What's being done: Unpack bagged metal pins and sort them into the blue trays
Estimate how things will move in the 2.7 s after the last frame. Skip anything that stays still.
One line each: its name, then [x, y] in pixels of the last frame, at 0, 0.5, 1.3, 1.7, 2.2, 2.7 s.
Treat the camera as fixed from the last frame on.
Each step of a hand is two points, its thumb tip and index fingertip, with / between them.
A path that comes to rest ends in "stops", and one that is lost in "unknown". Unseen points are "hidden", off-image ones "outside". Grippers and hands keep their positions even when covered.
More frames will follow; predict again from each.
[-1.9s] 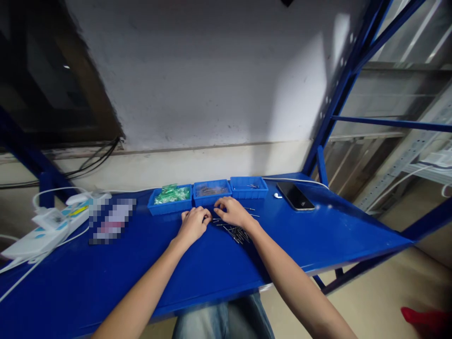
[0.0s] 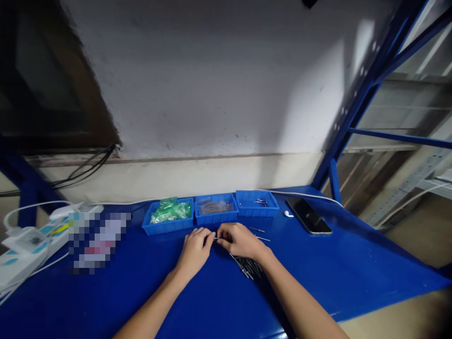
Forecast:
thin metal pin: [216, 238] [217, 233] [258, 200] hidden hidden hidden
left hand: [214, 233]/[213, 244] [211, 232]/[214, 238] [228, 257]/[234, 251] [214, 239]/[214, 244] [213, 233]/[214, 244] [225, 243]/[229, 244]
right hand: [221, 241]/[220, 240] [220, 236]/[219, 235] [254, 202]/[258, 198] [220, 237]/[220, 235] [225, 228]/[225, 232] [254, 227]/[255, 217]

